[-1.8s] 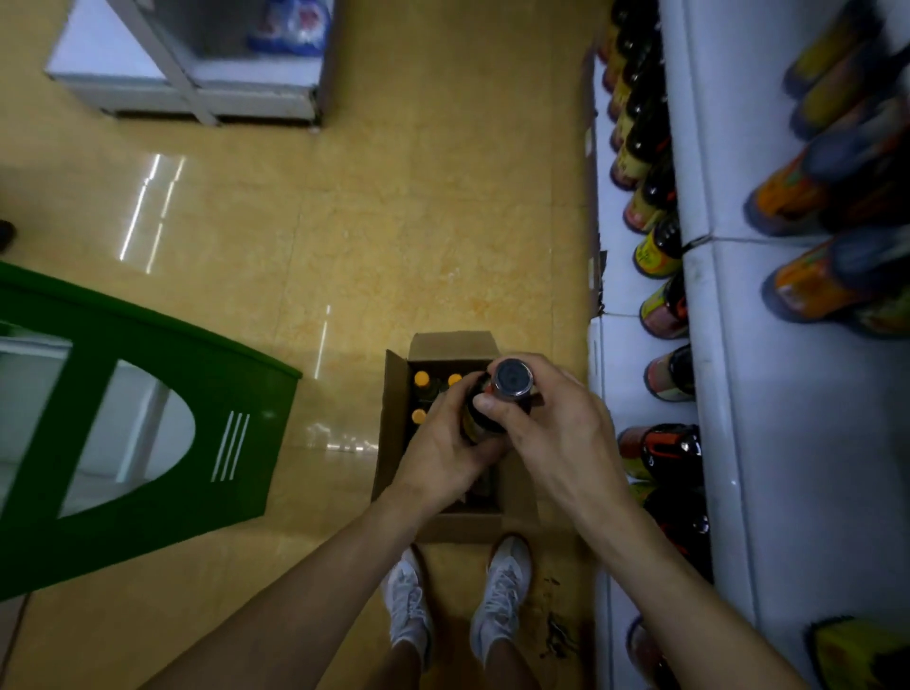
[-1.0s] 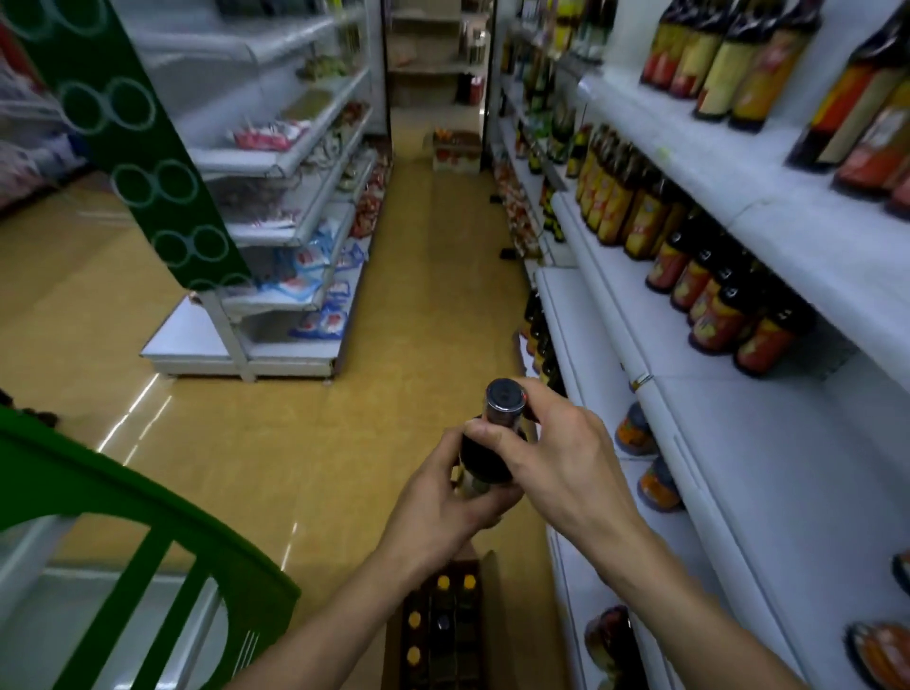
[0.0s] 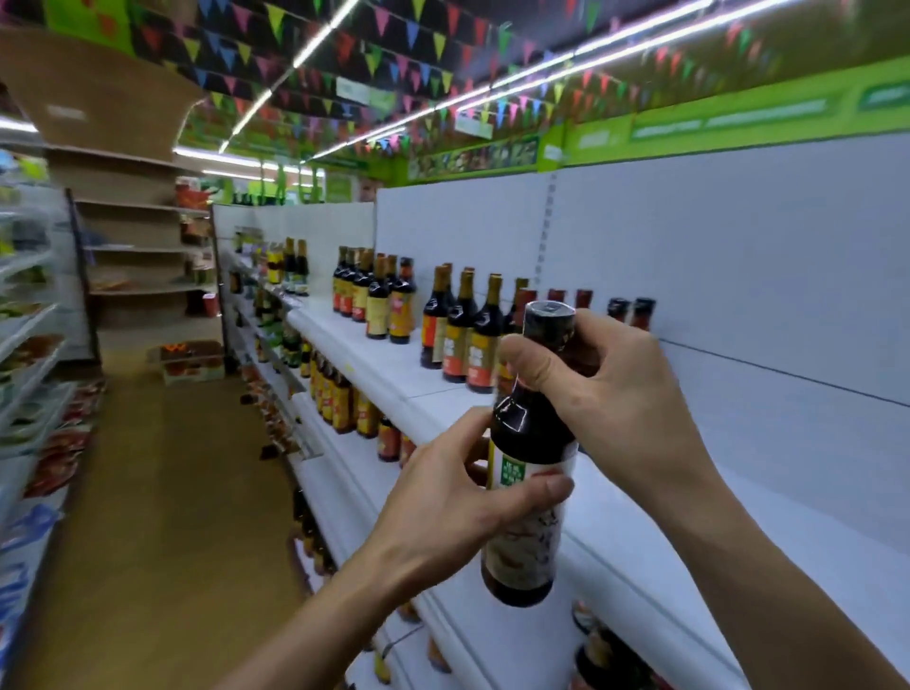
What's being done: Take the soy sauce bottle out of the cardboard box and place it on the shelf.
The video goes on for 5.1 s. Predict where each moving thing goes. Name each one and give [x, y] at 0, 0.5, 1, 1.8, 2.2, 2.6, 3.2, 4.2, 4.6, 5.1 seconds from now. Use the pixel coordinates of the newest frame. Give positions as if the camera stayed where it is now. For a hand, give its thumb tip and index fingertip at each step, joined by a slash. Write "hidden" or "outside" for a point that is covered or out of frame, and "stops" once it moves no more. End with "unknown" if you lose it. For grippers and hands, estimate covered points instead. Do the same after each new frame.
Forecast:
dark soy sauce bottle with white label: [529, 462] [877, 501] outside outside outside outside outside outside outside outside
left hand: [561, 477]/[535, 415] outside/[872, 442] outside outside outside outside outside outside outside outside
right hand: [503, 338]/[517, 347] [900, 333]/[870, 338] outside outside outside outside outside outside outside outside

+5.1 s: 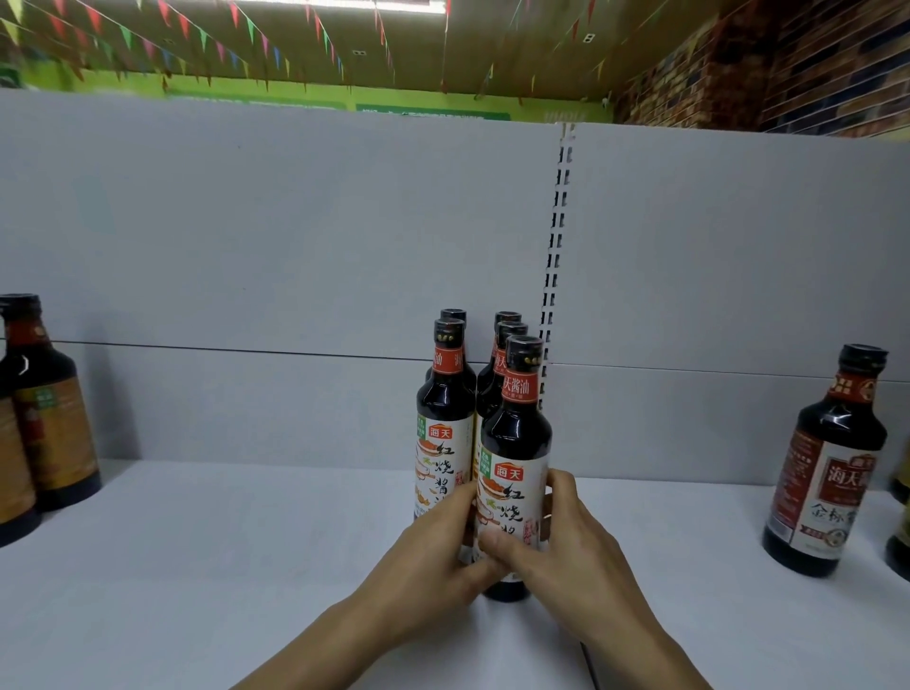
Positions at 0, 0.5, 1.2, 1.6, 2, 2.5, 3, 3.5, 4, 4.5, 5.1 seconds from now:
left hand: [516, 553]/[516, 487] [492, 529]/[482, 460] [114, 641]/[130, 563] outside unknown
right hand: [482, 532]/[522, 476] [506, 497]/[558, 452] [193, 612]/[196, 567] outside unknown

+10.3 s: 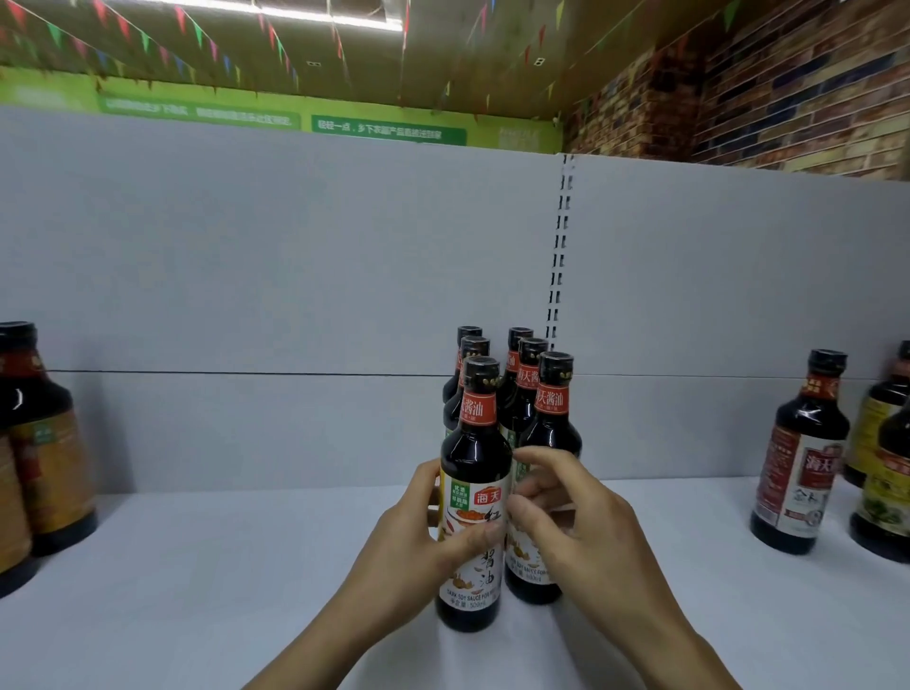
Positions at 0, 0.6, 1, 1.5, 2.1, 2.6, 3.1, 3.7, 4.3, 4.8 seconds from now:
dark soy sauce bottle with white label: [473, 498] [460, 487] [461, 484] [464, 483] [463, 480] [462, 480] [462, 482] [462, 482] [470, 483] [470, 483]
left hand: [506, 520]/[473, 458] [505, 504]/[465, 455] [498, 502]/[466, 463] [501, 501]/[466, 456] [515, 528]/[468, 475] [511, 530]/[468, 473] [512, 529]/[474, 474] [509, 527]/[476, 471] [504, 522]/[462, 458] [429, 508]/[381, 434]
right hand: [511, 499]/[509, 461] [557, 489]/[580, 480] [533, 504]/[563, 463] [530, 503]/[564, 457] [540, 510]/[566, 464] [541, 509]/[559, 461] [527, 512]/[562, 459] [534, 515]/[563, 458] [556, 504]/[581, 448] [498, 509]/[506, 451]

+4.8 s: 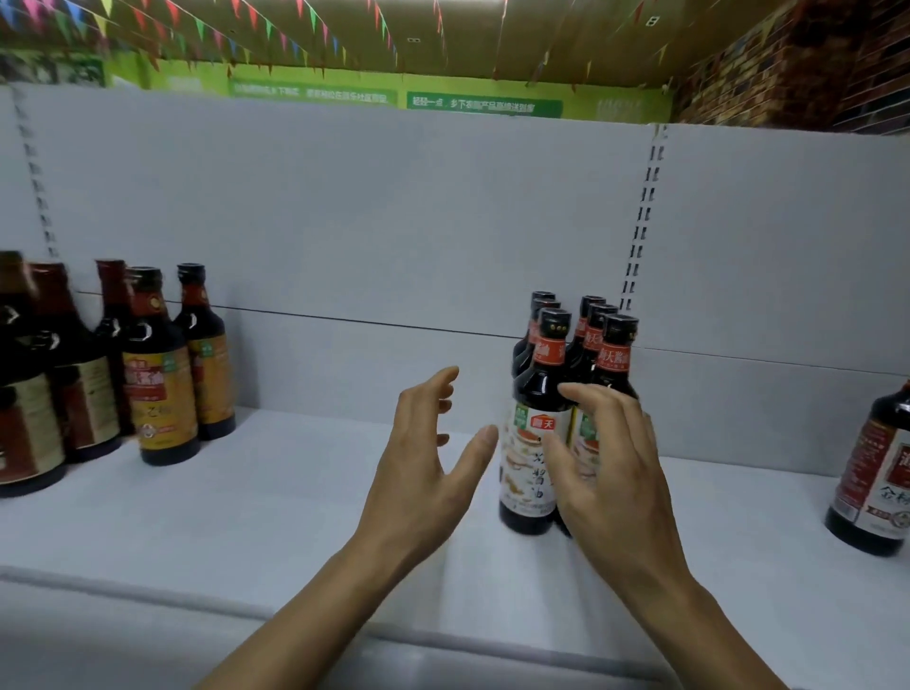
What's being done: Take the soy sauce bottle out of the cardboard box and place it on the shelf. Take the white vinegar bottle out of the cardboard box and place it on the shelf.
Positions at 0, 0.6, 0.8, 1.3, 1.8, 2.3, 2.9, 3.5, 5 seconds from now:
left hand: [493, 426]/[458, 364] outside outside unknown
right hand: [552, 438]/[564, 392] outside outside unknown

